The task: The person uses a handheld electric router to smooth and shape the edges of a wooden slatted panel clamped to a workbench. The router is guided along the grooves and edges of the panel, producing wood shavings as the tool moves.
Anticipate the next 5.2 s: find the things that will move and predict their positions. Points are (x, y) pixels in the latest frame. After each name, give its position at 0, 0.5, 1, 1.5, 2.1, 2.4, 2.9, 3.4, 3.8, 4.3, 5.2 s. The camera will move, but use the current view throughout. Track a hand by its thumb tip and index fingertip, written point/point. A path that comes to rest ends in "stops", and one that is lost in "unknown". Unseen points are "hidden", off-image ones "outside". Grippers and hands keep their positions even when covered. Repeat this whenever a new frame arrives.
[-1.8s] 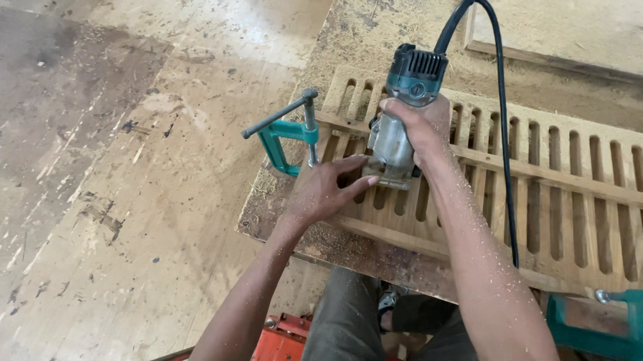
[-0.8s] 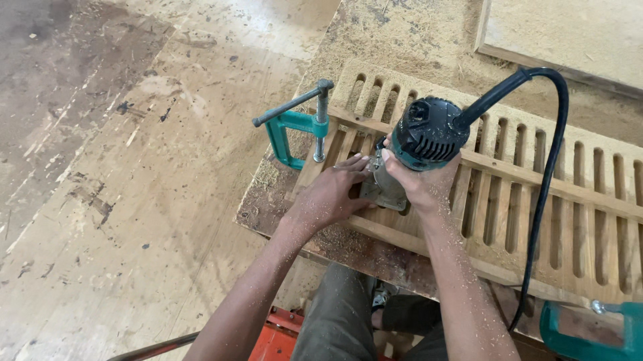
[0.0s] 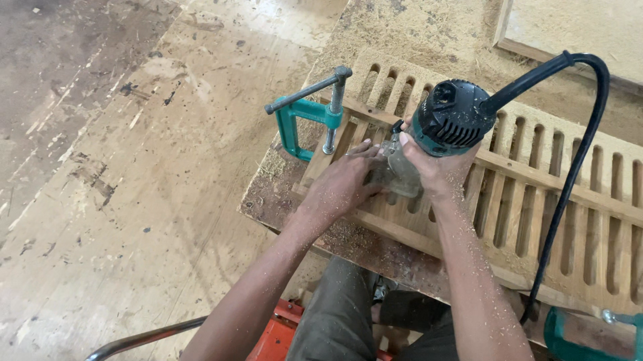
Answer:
teal and black corded trim router: (432, 137) (435, 128) (438, 122) (439, 123) (441, 124) (441, 127) (441, 129) (437, 137) (437, 147) (437, 138) (437, 138)
left hand: (391, 192)/(391, 159) (385, 181)/(387, 154) (391, 179)/(389, 146) (391, 173)/(389, 155) (388, 175)/(396, 146) (395, 176)/(402, 147) (392, 179)/(396, 149) (392, 183)/(394, 157) (392, 195)/(391, 167) (420, 256)/(423, 229) (402, 241)/(403, 207)
right hand: (389, 134)/(418, 116) (395, 122)/(417, 108) (396, 120)/(429, 102) (400, 119)/(428, 106) (404, 123)/(438, 107) (405, 128)/(434, 113) (406, 143)/(436, 113) (395, 156)/(424, 134) (382, 169)/(428, 134) (396, 152)/(421, 130) (394, 151)/(424, 125)

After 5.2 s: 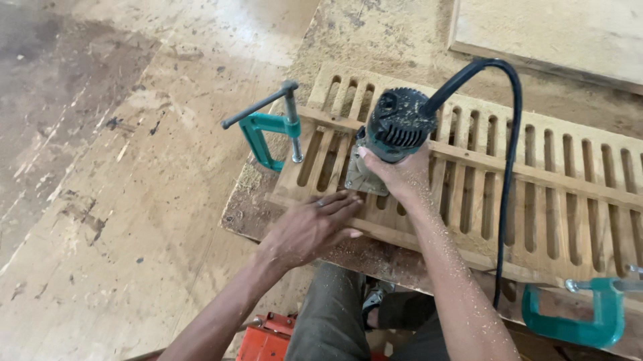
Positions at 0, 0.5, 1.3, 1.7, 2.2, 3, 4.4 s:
teal and black corded trim router: (390, 137) (391, 148) (391, 154) (396, 145) (391, 156) (390, 168) (394, 169)
left hand: (365, 234)/(366, 204) (360, 251)/(352, 148) (357, 246)/(355, 153) (361, 245)/(353, 140) (358, 242)/(347, 139) (357, 242)/(355, 148) (356, 241)/(350, 181)
right hand: (351, 153)/(379, 127) (347, 159)/(373, 133) (349, 168)/(373, 138) (344, 165)/(368, 145) (352, 163)/(374, 139) (347, 177)/(364, 161) (343, 192)/(362, 166)

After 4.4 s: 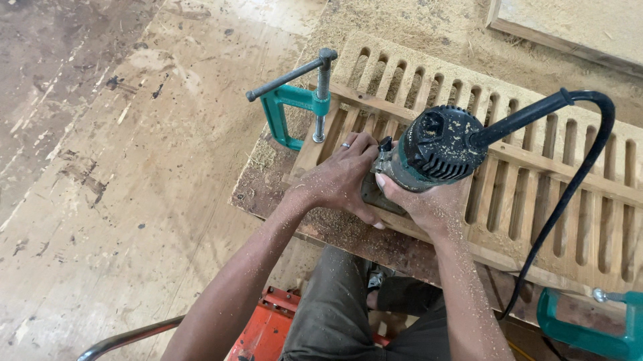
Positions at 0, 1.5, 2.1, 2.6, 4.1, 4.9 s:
teal and black corded trim router: (427, 157) (424, 160) (423, 162) (421, 160) (424, 137) (433, 112)
left hand: (378, 232)/(374, 167) (377, 231)/(371, 167) (376, 231)/(372, 167) (374, 231)/(371, 165) (372, 191)/(375, 155) (371, 175)/(379, 139)
right hand: (369, 179)/(390, 152) (363, 180)/(392, 155) (367, 200)/(393, 176) (369, 198)/(392, 172) (372, 177)/(404, 143) (375, 146)/(411, 110)

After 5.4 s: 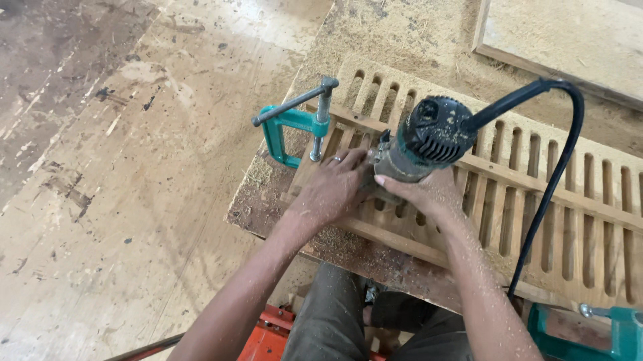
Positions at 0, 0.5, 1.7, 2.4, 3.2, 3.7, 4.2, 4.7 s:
teal and black corded trim router: (421, 146) (416, 156) (412, 154) (413, 156) (419, 144) (423, 130) stops
left hand: (369, 196)/(371, 164) (371, 204)/(371, 167) (424, 196)/(413, 152) (424, 201)/(409, 150) (368, 194)/(378, 165) (370, 183)/(376, 157) (368, 177)/(377, 153) (379, 176)/(388, 145)
right hand: (372, 174)/(408, 142) (381, 186)/(416, 144) (446, 167)/(435, 162) (446, 175)/(433, 150) (388, 178)/(414, 141) (390, 164)/(419, 129) (391, 160)/(421, 129) (392, 158)/(420, 131)

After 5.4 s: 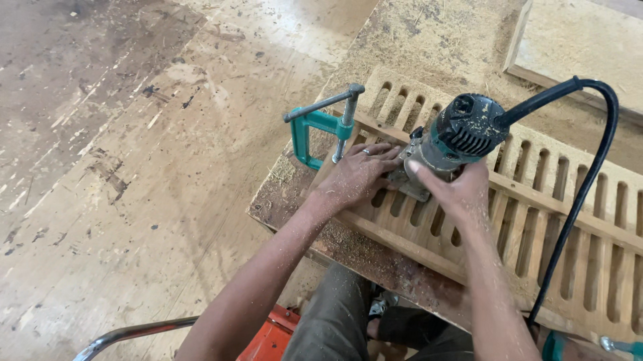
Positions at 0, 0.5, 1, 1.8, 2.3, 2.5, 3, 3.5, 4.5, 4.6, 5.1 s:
teal and black corded trim router: (452, 141) (450, 160) (442, 176) (440, 165) (438, 179) (435, 185) (426, 191) (391, 180) (431, 143) (435, 139) (438, 135)
left hand: (394, 187)/(402, 164) (396, 197)/(400, 172) (390, 205)/(394, 190) (403, 256)/(407, 241) (376, 249)/(383, 191) (373, 247)/(385, 188) (383, 246)/(378, 214) (366, 236)/(344, 219) (396, 195)/(387, 185) (399, 190)/(398, 178) (402, 190)/(403, 157)
right hand: (426, 166)/(453, 144) (402, 161)/(414, 144) (396, 180)/(410, 160) (391, 174)/(412, 154) (389, 185)/(416, 167) (386, 189)/(419, 165) (384, 203)/(416, 178) (423, 207)/(435, 168) (397, 163)/(430, 134) (397, 158)/(430, 129) (396, 152)/(429, 125)

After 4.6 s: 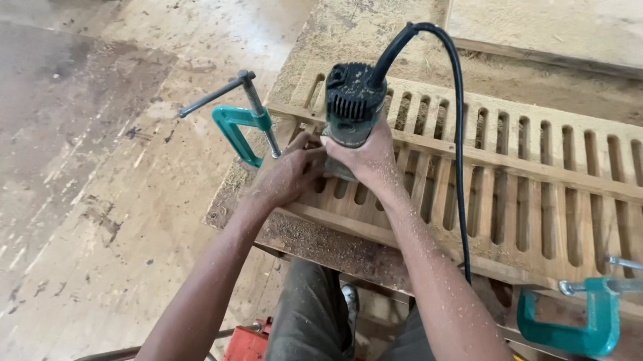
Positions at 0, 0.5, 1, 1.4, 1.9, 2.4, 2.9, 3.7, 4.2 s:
teal and black corded trim router: (353, 115) (356, 112) (369, 110) (364, 118) (358, 141) (364, 113) (359, 105) (380, 101) (381, 118)
left hand: (331, 172)/(331, 162) (334, 172)/(333, 141) (337, 178)/(334, 144) (330, 184)/(333, 152) (319, 213)/(322, 181) (333, 188)/(334, 163) (324, 180)/(327, 157) (346, 169)/(343, 167) (349, 189)/(348, 162)
right hand: (316, 140)/(346, 107) (318, 135)/(347, 104) (350, 146)/(375, 125) (325, 120)/(356, 96) (325, 146)/(354, 130) (328, 113)/(344, 107) (326, 103)/(346, 99) (355, 96)/(365, 95) (346, 111)/(368, 103)

